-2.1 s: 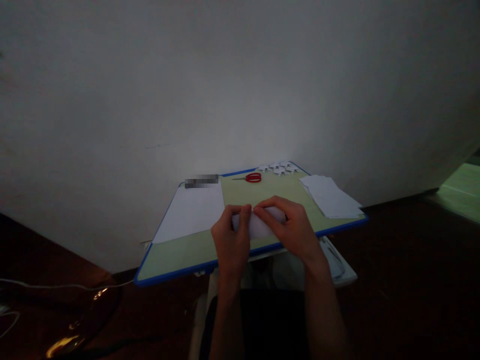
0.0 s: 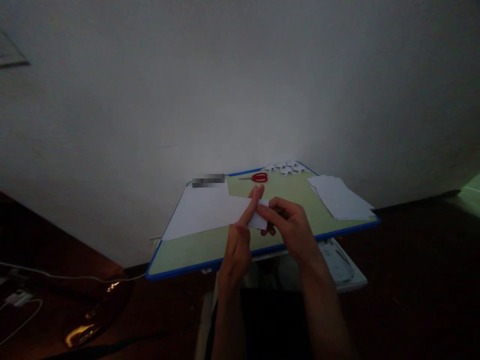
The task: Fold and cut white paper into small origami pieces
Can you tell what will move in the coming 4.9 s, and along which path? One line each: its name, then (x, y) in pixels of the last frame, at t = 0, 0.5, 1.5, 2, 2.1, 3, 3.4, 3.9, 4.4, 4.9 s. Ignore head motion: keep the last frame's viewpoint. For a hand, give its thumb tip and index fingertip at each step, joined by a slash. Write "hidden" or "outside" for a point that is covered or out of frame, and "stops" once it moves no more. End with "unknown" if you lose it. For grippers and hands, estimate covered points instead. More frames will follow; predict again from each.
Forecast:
creased white paper square: (244, 211) (251, 213) (265, 205) (243, 200) (243, 202) (239, 202) (253, 203) (254, 212) (249, 210) (257, 213)
left hand: (236, 225)/(259, 191) (224, 223)/(244, 188) (189, 210)/(195, 195) (231, 202)/(233, 211) (237, 201)/(239, 212) (230, 205)/(232, 211) (236, 203)/(241, 206) (237, 205)/(235, 195) (236, 211)/(229, 192) (248, 214)/(232, 193)
right hand: (255, 208)/(265, 221) (263, 209)/(271, 220) (277, 205)/(287, 217) (274, 210)/(273, 176) (264, 224)/(254, 189) (295, 191)/(286, 170) (277, 195)/(271, 199) (273, 209)/(265, 206) (268, 208)/(261, 205) (261, 216)/(261, 194)

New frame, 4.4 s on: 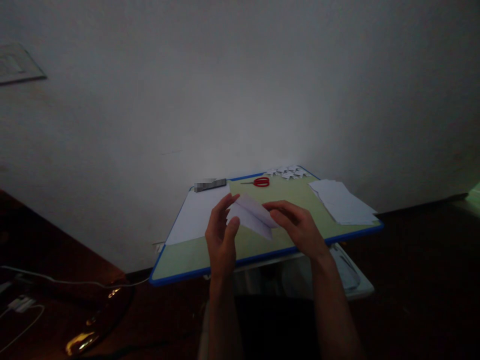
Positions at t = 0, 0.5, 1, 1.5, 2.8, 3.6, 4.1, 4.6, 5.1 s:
creased white paper square: (251, 215) (259, 218) (263, 217) (271, 215) (267, 221) (264, 216) (257, 227) stops
left hand: (238, 216)/(231, 198) (250, 219)/(234, 198) (249, 215)/(240, 201) (257, 242)/(251, 202) (255, 210)/(240, 218) (255, 213)/(255, 205) (243, 208)/(248, 205) (263, 221)/(257, 205) (252, 214)/(251, 205)
right hand: (269, 213)/(262, 211) (263, 221)/(263, 199) (276, 206)/(279, 219) (303, 200)/(296, 202) (291, 207)/(286, 188) (268, 210)/(274, 193) (268, 226)/(254, 214) (267, 225)/(261, 200) (265, 226)/(255, 208)

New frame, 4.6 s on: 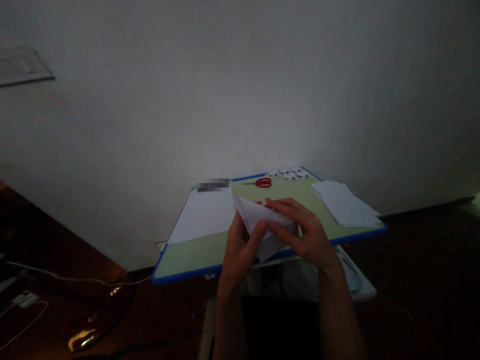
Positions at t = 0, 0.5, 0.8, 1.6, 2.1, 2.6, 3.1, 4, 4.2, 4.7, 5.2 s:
creased white paper square: (265, 228) (263, 226) (267, 213) (275, 213) (275, 214) (276, 212) (275, 211) (289, 230) (288, 234) (287, 267) (288, 267)
left hand: (266, 221)/(260, 205) (256, 214)/(254, 205) (268, 218)/(257, 209) (267, 221)/(264, 208) (267, 222)/(264, 213) (268, 222)/(266, 212) (266, 223)/(264, 211) (276, 233)/(284, 225) (273, 234)/(282, 223) (276, 258)/(287, 254) (275, 261)/(293, 260)
right hand: (270, 225)/(265, 199) (268, 226)/(259, 207) (275, 211)/(270, 192) (279, 212)/(279, 204) (281, 213)/(284, 204) (279, 212)/(284, 203) (278, 211)/(283, 201) (293, 206)/(292, 204) (299, 214)/(302, 202) (309, 258)/(324, 260) (317, 249)/(317, 235)

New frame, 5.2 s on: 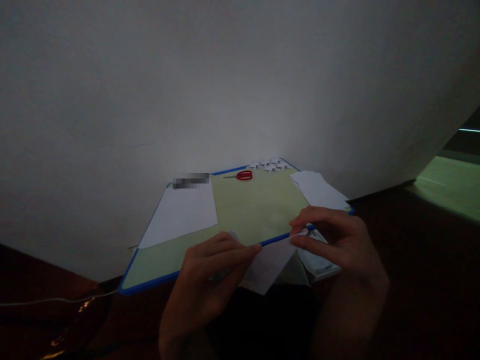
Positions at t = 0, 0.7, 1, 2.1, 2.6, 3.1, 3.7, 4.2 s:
creased white paper square: (264, 265) (269, 258) (271, 257) (268, 246) (273, 245) (268, 223) (262, 217) (261, 219)
left hand: (251, 260)/(269, 257) (254, 257)/(267, 249) (255, 253)/(263, 239) (249, 240)/(257, 238) (251, 238)/(258, 236) (249, 220)/(245, 214) (246, 216)/(239, 209) (243, 213)/(237, 209)
right hand: (293, 242)/(292, 228) (292, 236)/(290, 203) (288, 236)/(289, 227) (289, 208)/(285, 206) (294, 201)/(289, 209) (268, 208)/(269, 211) (267, 203)/(267, 211) (270, 199)/(268, 212)

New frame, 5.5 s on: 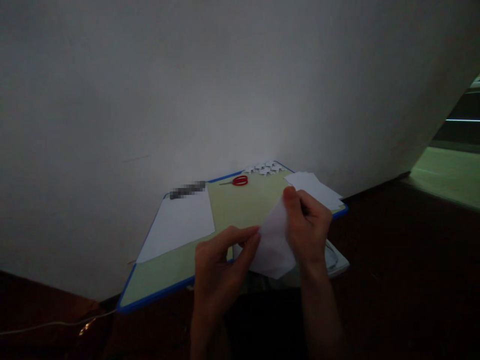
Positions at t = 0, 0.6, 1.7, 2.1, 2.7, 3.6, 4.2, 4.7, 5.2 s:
creased white paper square: (271, 245) (273, 249) (263, 244) (262, 236) (263, 233) (268, 241) (246, 212) (255, 208) (260, 223)
left hand: (256, 236)/(262, 232) (256, 242)/(263, 240) (246, 237)/(251, 233) (245, 230)/(250, 226) (245, 229)/(248, 225) (252, 233)/(256, 230) (239, 224)/(227, 208) (241, 226)/(228, 206) (245, 231)/(242, 219)
right hand: (285, 189)/(294, 219) (290, 191)/(282, 211) (273, 192)/(272, 202) (272, 193)/(273, 209) (278, 189)/(277, 210) (274, 190)/(275, 204) (243, 227)/(247, 187) (264, 201)/(260, 193) (262, 212)/(265, 204)

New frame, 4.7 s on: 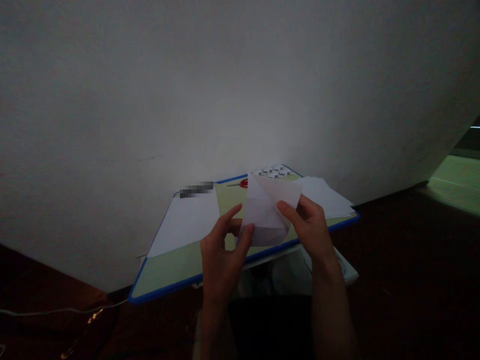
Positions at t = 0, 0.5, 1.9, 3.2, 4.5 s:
creased white paper square: (268, 209) (271, 224) (266, 222) (249, 223) (241, 232)
left hand: (253, 226)/(241, 206) (257, 231)/(253, 219) (247, 226)/(259, 211) (227, 214)/(242, 204) (225, 212)/(220, 205)
right hand: (277, 202)/(273, 194) (274, 213)/(277, 206) (281, 202)/(276, 202) (252, 211)/(253, 185) (250, 224)/(245, 218)

